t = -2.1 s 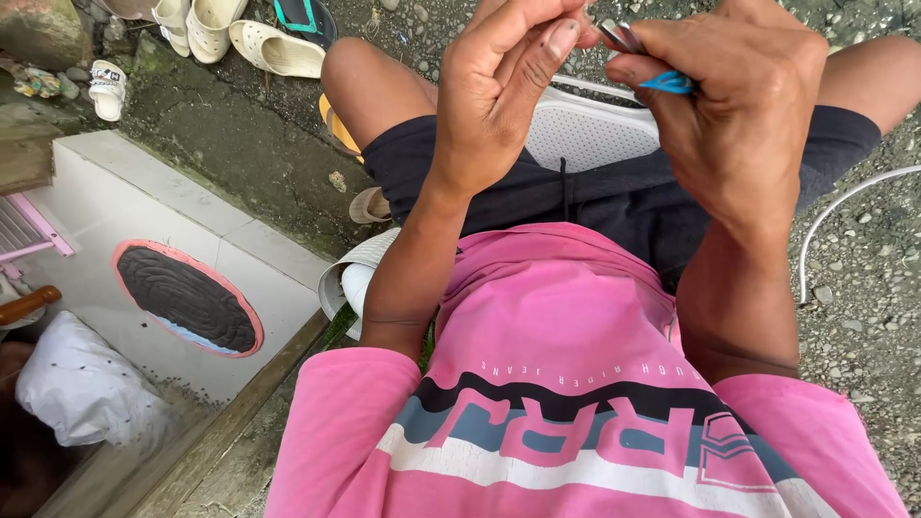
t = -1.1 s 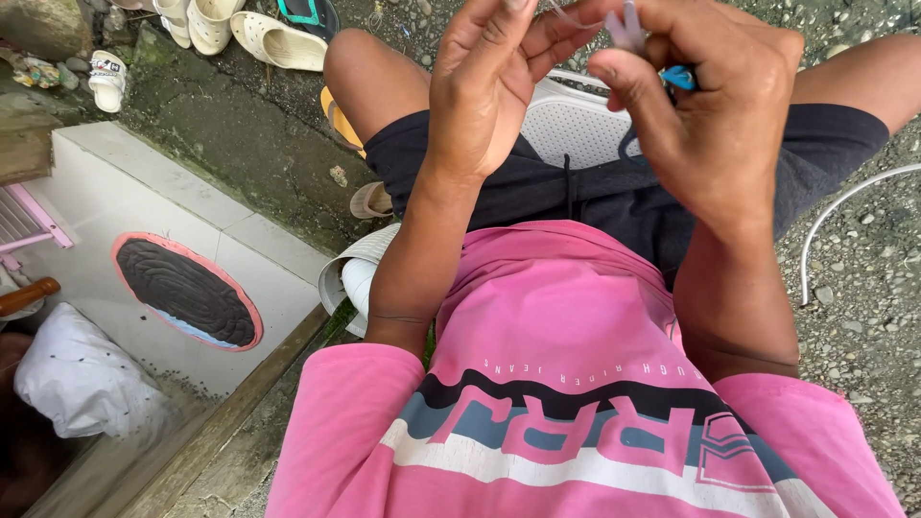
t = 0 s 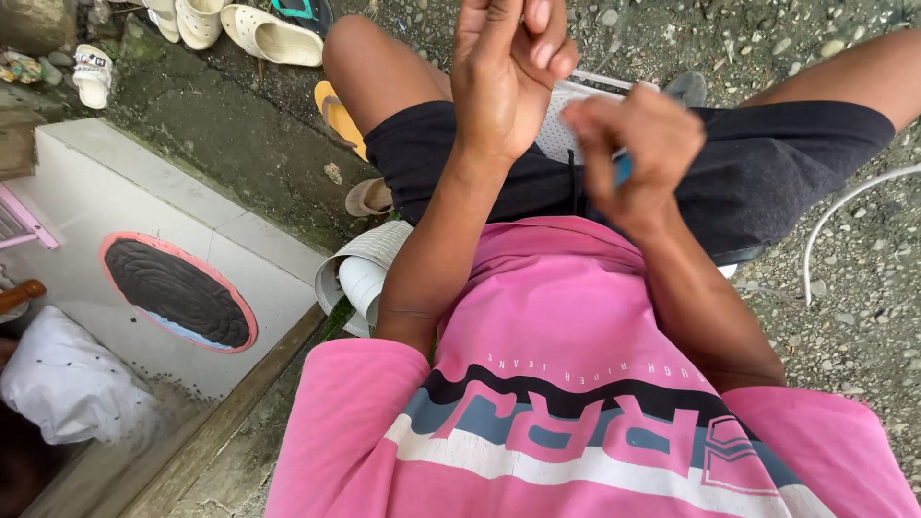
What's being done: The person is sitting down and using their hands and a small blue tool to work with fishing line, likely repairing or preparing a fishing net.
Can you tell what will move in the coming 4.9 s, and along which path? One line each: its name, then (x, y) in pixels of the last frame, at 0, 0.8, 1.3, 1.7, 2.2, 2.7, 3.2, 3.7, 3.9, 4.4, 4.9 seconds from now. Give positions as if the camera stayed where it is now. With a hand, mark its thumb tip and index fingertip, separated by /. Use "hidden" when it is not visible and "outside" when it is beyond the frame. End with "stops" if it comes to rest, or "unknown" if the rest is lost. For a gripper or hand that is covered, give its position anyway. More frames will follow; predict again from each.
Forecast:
small blue-handled scissors: hidden (635, 147) (607, 219) (627, 136) (655, 98) (607, 132) (594, 148) (582, 163) (582, 163) (582, 163) hidden
blue netting needle: (622, 167) (710, 130) (626, 182) (698, 113) (689, 72) (622, 92) (620, 40) outside outside outside outside
clear nylon fishing net with edge line: hidden (633, 65) (625, 28) (618, 24) (632, 21) outside outside outside (500, 26) outside outside
left hand: outside/(523, 21) (610, 73)/(567, 64) (589, 42)/(543, 42) (575, 53)/(530, 53) (591, 59)/(540, 67) (538, 18)/(500, 25) outside outside/(402, 0) (445, 27)/(428, 20) outside outside
right hand: (584, 111)/(569, 115) (642, 80)/(652, 81) (590, 192)/(573, 189) (615, 117)/(620, 112) (620, 51)/(631, 90) (572, 94)/(574, 101) (506, 120)/(515, 82) outside outside outside outside

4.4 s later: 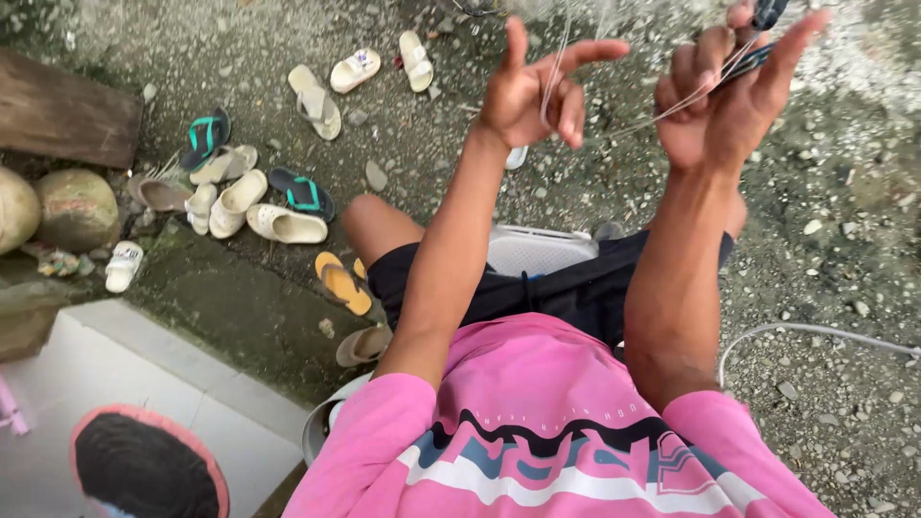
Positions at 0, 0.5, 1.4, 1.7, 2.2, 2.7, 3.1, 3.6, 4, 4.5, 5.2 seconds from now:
blue netting needle: (741, 65) (786, 66) (643, 102) (540, 91) (476, 77) (615, 132) (646, 143) (650, 154) (659, 165) (665, 163) (678, 163)
clear nylon fishing net with edge line: (619, 132) (565, 24) (452, 48) (323, 26) (340, 56) (574, 119) (580, 136) (593, 148) (596, 166) (592, 165) (596, 151)
left hand: (505, 29)/(623, 51) (323, 7)/outside (332, 62)/(338, 70) (308, 51)/(311, 43) (280, 49)/(289, 37) (510, 115)/(554, 99) (542, 92)/(562, 88) (590, 120)/(597, 111) (589, 127)/(594, 128) (585, 130)/(586, 115) (567, 111)/(543, 111)
right hand: (819, 32)/(732, 22) (768, 26)/(772, 16) (652, 68)/(643, 60) (585, 49)/(492, 41) (510, 28)/(427, 37) (587, 104)/(577, 110) (617, 116)/(617, 128) (621, 130)/(622, 138) (634, 148)/(637, 152) (635, 147)/(640, 152) (642, 144)/(650, 151)

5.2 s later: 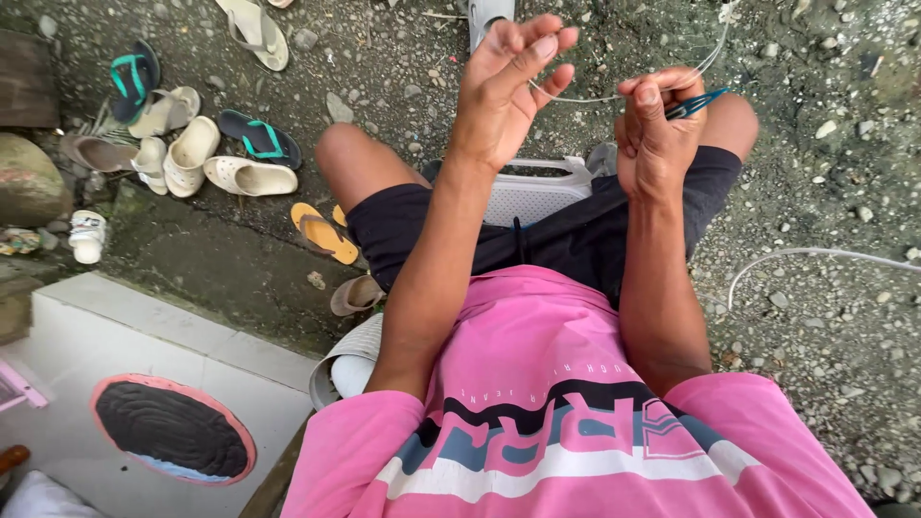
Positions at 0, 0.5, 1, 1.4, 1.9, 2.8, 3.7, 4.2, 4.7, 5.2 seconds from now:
blue netting needle: (688, 107) (674, 104) (659, 97) (629, 45) outside (573, 66) (490, 57) (499, 39) (466, 65) (458, 30)
clear nylon fishing net with edge line: (587, 99) (568, 110) (555, 113) outside (450, 8) (417, 36) (431, 33) (432, 38) (427, 37) (427, 47)
left hand: (549, 52)/(518, 52) (521, 73)/(492, 71) (513, 70)/(489, 60) (530, 48)/(495, 23) (516, 45)/(479, 14) (417, 49)/(372, 41) (424, 47)/(386, 35) (411, 42)/(391, 43) (417, 54)/(395, 47) (410, 49)/(394, 51)
right hand: (644, 84)/(653, 91) (621, 88)/(629, 93) (605, 82)/(609, 87) (684, 4)/outside outside (509, 41)/(515, 35) (422, 38)/(434, 33) (446, 22)/(452, 29) (435, 21)/(441, 27) (447, 50)/(457, 28)

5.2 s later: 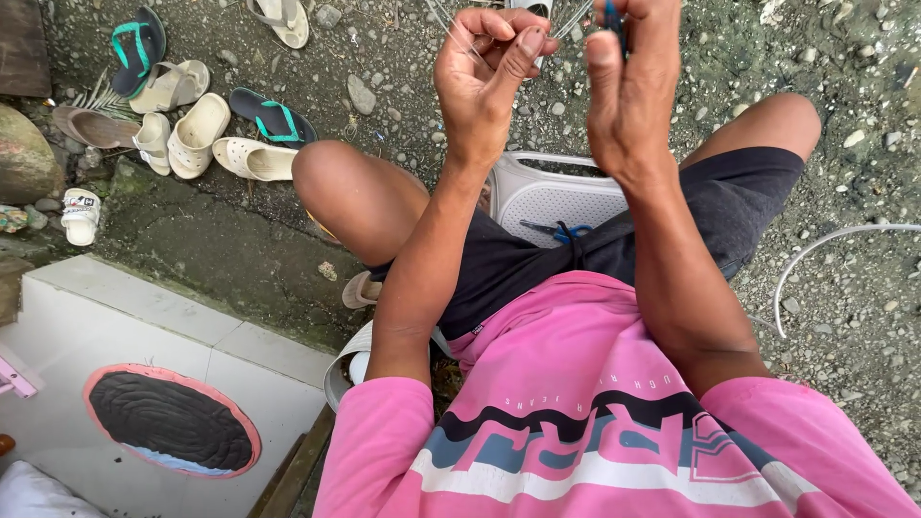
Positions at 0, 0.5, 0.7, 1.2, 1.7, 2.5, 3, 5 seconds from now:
blue netting needle: (613, 20) (592, 34) (559, 28) (524, 118) (545, 60) (561, 161) (656, 70) (503, 8)
clear nylon fishing net with edge line: (550, 36) (528, 52) (491, 59) (525, 24) (484, 42) (496, 40) (496, 51) (470, 18)
left hand: (532, 37)/(509, 38) (543, 53)/(518, 46) (545, 49)/(517, 43) (518, 35)/(491, 34) (520, 32)/(497, 32) (508, 38)/(492, 39) (509, 42)/(484, 44) (476, 13)/(465, 9)
right hand: (610, 43)/(599, 17) (593, 29)/(591, 19) (541, 29)/(520, 22) (507, 134)/(540, 112) (536, 33)/(564, 44) (517, 144)/(508, 131) (580, 74)/(572, 69) (465, 23)/(459, 9)

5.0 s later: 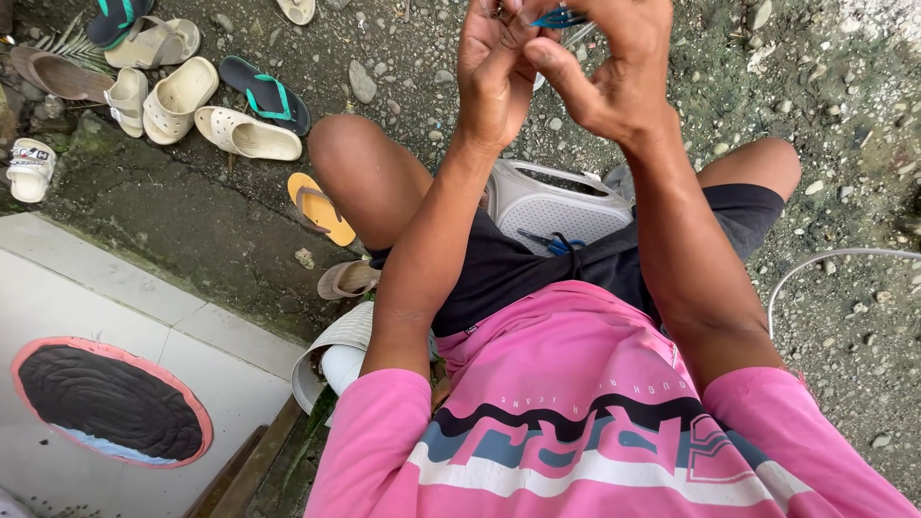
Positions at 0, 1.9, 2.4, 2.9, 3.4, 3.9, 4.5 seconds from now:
blue netting needle: (564, 19) (582, 30) (497, 110) (608, 132) (573, 27) (572, 13) (578, 15)
clear nylon fishing net with edge line: (521, 23) (519, 37) (559, 54) (540, 50) (511, 34) stops
left hand: (529, 19)/(517, 14) (508, 36)/(504, 30) (505, 40)/outside (511, 59)/outside (485, 28)/(472, 22) (503, 32)/(490, 22) (509, 32)/(492, 21)
right hand: (526, 28)/(518, 13) (570, 24)/(585, 18) (485, 136)/(509, 124) (588, 140)/(594, 127) (558, 18)/(570, 15) (566, 15)/(560, 12) (573, 14)/(570, 20)

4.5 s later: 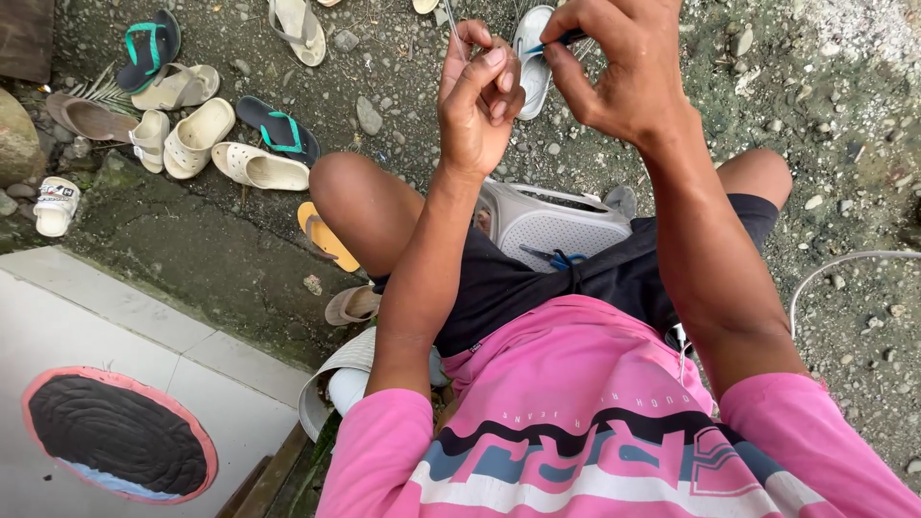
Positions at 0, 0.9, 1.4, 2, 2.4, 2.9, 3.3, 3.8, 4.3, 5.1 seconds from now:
blue netting needle: (561, 40) (553, 114) (602, 60) (600, 63) (599, 112) (605, 118) (605, 159) (594, 206) (613, 191) (533, 221)
clear nylon fishing net with edge line: (507, 60) (537, 91) (537, 93) (508, 75) (523, 78) (527, 82) (526, 89) (528, 94) (526, 97) (539, 86)
left hand: (501, 59)/(485, 50) (525, 62)/(530, 31) (501, 47)/(502, 58) (479, 49)/(469, 47) (492, 50)/(472, 52) (501, 51)/(490, 58) (509, 56)/(493, 65) (509, 72)/(500, 73) (514, 74)/(504, 71) (511, 54)/(496, 54)
right hand: (556, 40)/(554, 45) (546, 124)/(538, 105) (572, 82)/(585, 48) (549, 53)/(547, 56) (548, 108)/(543, 106) (555, 116)/(548, 109) (561, 157)/(554, 148) (561, 200)/(548, 185) (573, 178)/(562, 159) (520, 209)/(499, 182)

